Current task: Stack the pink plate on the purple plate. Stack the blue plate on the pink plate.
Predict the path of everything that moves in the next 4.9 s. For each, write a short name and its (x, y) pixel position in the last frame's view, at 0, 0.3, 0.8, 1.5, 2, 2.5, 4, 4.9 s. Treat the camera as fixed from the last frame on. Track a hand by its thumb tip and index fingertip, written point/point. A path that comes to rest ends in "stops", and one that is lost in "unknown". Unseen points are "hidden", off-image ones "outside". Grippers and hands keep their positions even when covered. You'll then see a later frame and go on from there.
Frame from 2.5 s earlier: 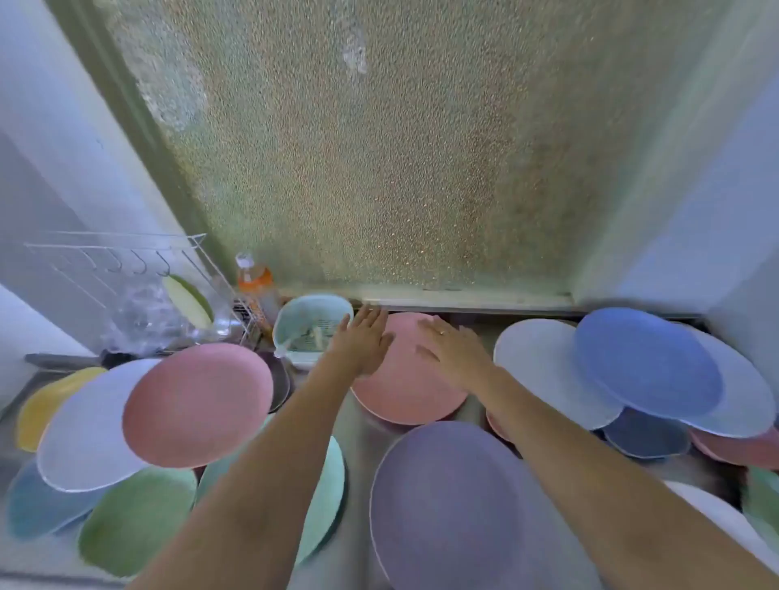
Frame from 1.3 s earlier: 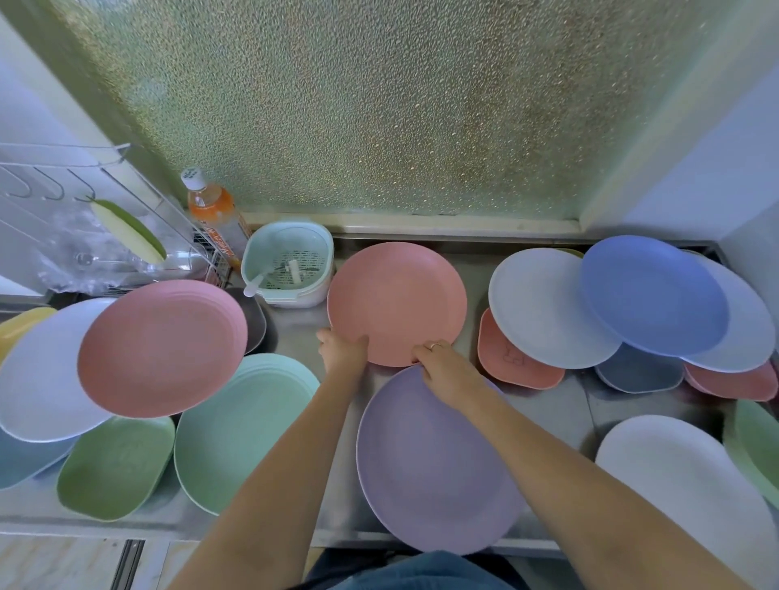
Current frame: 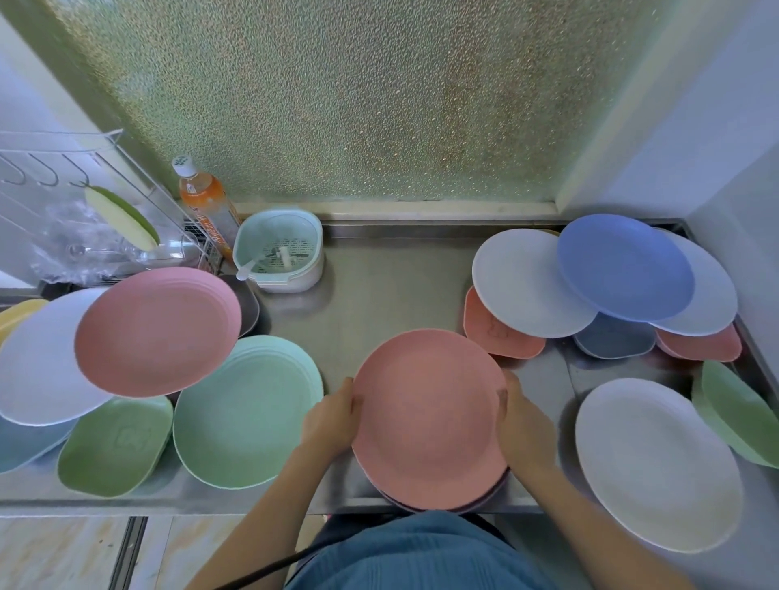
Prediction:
salmon pink round plate: (431, 418) (433, 430) (397, 373) (400, 290) stops
blue round plate: (626, 268) (626, 268) (626, 268) (626, 265) (618, 264) (401, 316) (396, 363) (400, 357)
left hand: (357, 393)/(350, 397) (361, 400)/(355, 392) (315, 368)/(317, 356) (322, 347)/(322, 338) (337, 351)/(337, 338) (332, 309)/(332, 324) (340, 362)/(332, 327) (386, 337)/(396, 321)
right hand: (501, 391)/(501, 377) (503, 409)/(511, 382) (463, 374)/(473, 342) (575, 319)/(580, 297) (603, 310)/(597, 296) (428, 375)/(407, 368) (461, 371)/(455, 331) (522, 387)/(530, 362)

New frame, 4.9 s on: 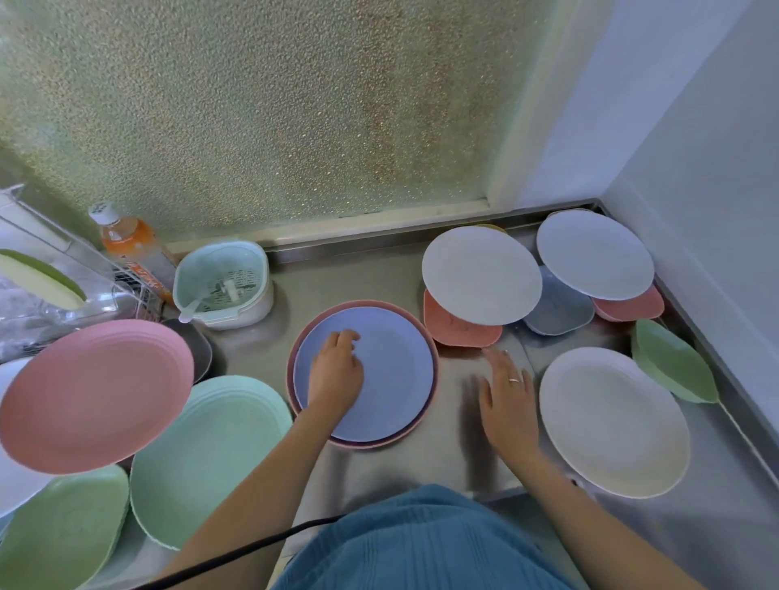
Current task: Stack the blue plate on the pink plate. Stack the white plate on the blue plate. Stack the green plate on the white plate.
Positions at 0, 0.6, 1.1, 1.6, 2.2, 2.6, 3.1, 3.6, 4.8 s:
cream white round plate: (613, 421) (622, 410) (549, 373) (381, 361) (365, 372) stops
green round plate: (209, 460) (209, 460) (209, 460) (209, 460) (209, 460) (209, 460) (209, 460) (209, 460) (358, 365)
left hand: (348, 353)/(356, 335) (525, 393)/(513, 395) (476, 346)/(487, 346) (306, 348)/(311, 345) (299, 375)/(290, 346) (275, 385)/(265, 358) (161, 462)/(156, 456) (149, 466)/(142, 471) (291, 385)/(288, 404)
right hand: (486, 376)/(489, 351) (564, 447)/(548, 408) (558, 381)/(557, 355) (449, 351)/(448, 318) (435, 358)/(430, 326) (411, 372)/(403, 341) (302, 481)/(289, 480) (289, 437)/(274, 442) (429, 395)/(414, 400)

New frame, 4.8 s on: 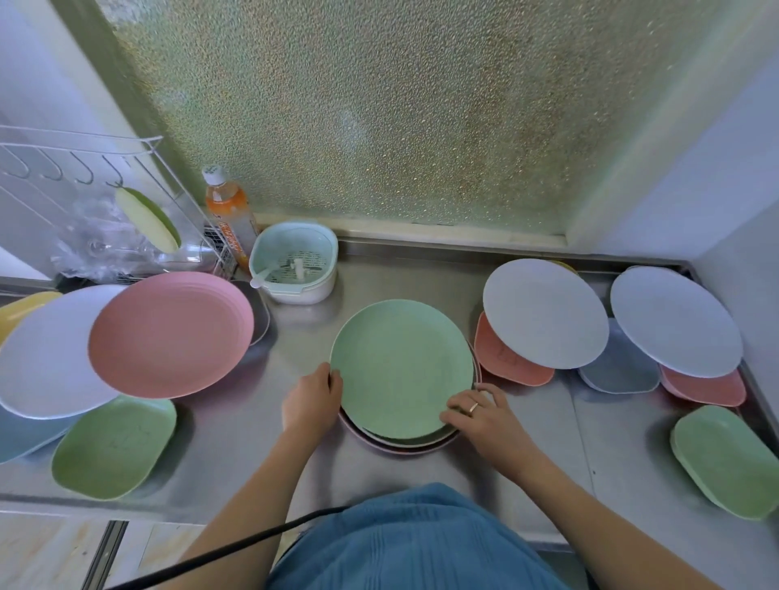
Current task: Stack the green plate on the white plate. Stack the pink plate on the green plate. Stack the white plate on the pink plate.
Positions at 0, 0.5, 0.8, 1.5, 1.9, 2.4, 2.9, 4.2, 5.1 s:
pink round plate: (170, 335) (170, 335) (170, 335) (168, 329) (183, 325) (295, 335) (408, 373) (412, 368) (412, 368)
white round plate: (51, 355) (51, 355) (51, 355) (51, 355) (51, 355) (51, 355) (51, 355) (68, 345) (130, 341)
left hand: (334, 371)/(327, 387) (340, 374)/(327, 374) (341, 372)/(333, 338) (203, 386)/(224, 367) (205, 398)/(231, 370) (236, 331)/(222, 307) (334, 371)/(335, 334) (107, 403)/(98, 367) (81, 355)/(52, 326)
right hand: (464, 419)/(448, 419) (459, 399)/(447, 375) (454, 379)/(464, 345) (290, 377)/(281, 348) (241, 336)/(255, 337) (368, 331)/(361, 332) (474, 377)/(480, 354) (204, 366)/(188, 347) (201, 323)/(208, 277)

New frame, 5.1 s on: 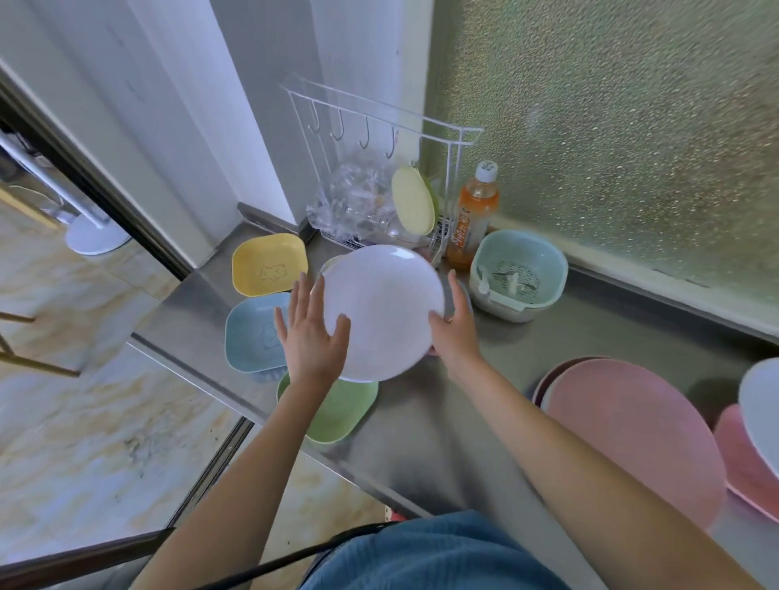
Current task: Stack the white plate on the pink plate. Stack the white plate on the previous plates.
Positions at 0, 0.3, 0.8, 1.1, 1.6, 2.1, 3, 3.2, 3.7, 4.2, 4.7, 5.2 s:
white round plate: (380, 313) (480, 362) (651, 450) (637, 450) (630, 446) (633, 452) (633, 452) (633, 452) (633, 452) (633, 452) hidden hidden
white round plate: (764, 411) (764, 411) (764, 411) (764, 411) (764, 411) (764, 411) outside outside (728, 412) (618, 436) (624, 441) (634, 440)
left hand: (342, 312)/(323, 276) (406, 321)/(415, 318) (574, 396)/(580, 372) (565, 405)/(562, 372) (567, 409)/(550, 367) (572, 403)/(561, 364) (769, 443)/(756, 420) (764, 436)/(750, 417) (705, 362)/(673, 357) (576, 398)/(553, 381) (572, 400)/(546, 380) (696, 413)/(685, 387)
right hand: (434, 314)/(451, 271) (553, 339)/(545, 323) (736, 451)/(751, 425) (711, 464)/(733, 429) (695, 464)/(726, 437) (689, 457)/(714, 425) outside outside outside (736, 468)/(727, 451) (731, 466)/(735, 446) outside

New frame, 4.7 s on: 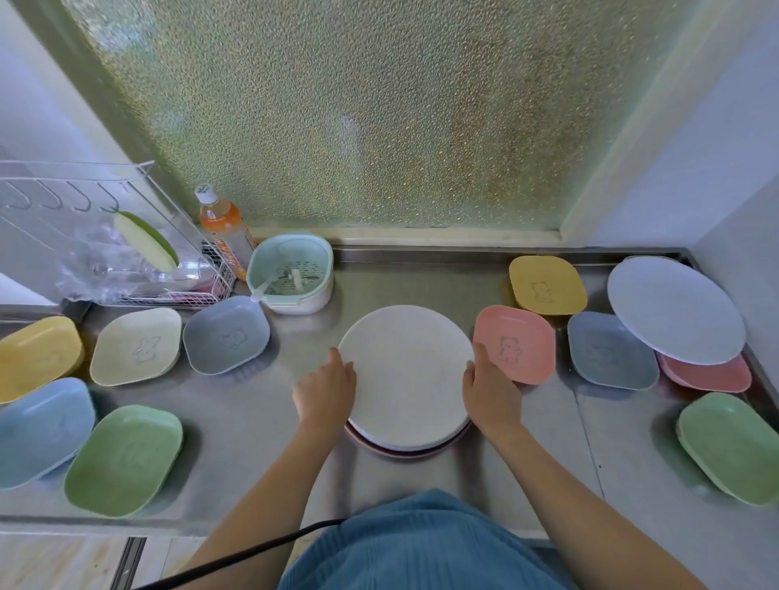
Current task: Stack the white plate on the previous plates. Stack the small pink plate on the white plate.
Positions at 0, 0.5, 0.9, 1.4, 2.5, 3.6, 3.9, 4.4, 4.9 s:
white round plate: (676, 310) (676, 310) (668, 309) (634, 309) (401, 367) (396, 378) stops
small pink square plate: (515, 344) (515, 344) (515, 344) (515, 344) (515, 344) (514, 342) (515, 342) (431, 323) (412, 364)
left hand: (347, 361)/(330, 354) (427, 329)/(418, 313) (535, 321)/(528, 306) (554, 309)/(536, 308) (339, 362)/(329, 382) (332, 355)/(326, 369) (333, 355)/(324, 380) (334, 357)/(327, 388) (334, 358)/(327, 391)
right hand: (470, 358)/(474, 341) (614, 359)/(609, 354) (685, 352)/(663, 356) (675, 352)/(674, 345) (471, 375)/(487, 389) (517, 381)/(510, 375) (519, 377)/(513, 383) (445, 365)/(444, 368) (448, 377)/(443, 360)

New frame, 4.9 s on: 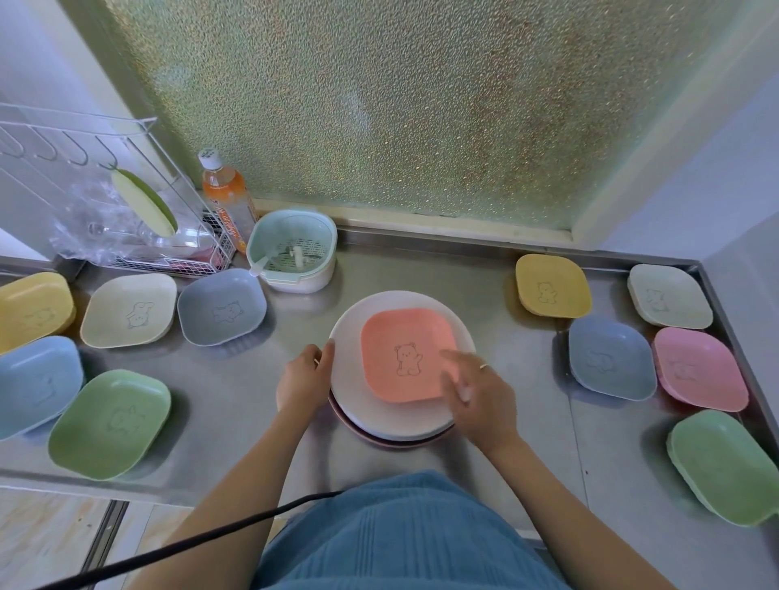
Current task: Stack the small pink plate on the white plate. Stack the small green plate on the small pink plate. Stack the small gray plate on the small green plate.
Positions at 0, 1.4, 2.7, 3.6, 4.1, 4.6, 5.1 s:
small pink square plate: (409, 354) (343, 352) hidden hidden hidden hidden hidden
small green square plate: (110, 425) (144, 406) (335, 350) (306, 352) (306, 352) hidden hidden
small gray square plate: (222, 307) (222, 307) (222, 307) (216, 303) (253, 289) (300, 355) (300, 352)
left hand: (330, 340)/(320, 373) (165, 423)/(168, 417) (293, 354)/(284, 374) (212, 337)/(218, 341) (225, 324)/(231, 325) (256, 372)/(270, 370) (251, 338)/(265, 333)
right hand: (445, 371)/(441, 353) (401, 348)/(392, 351) (401, 355)/(401, 353) stops

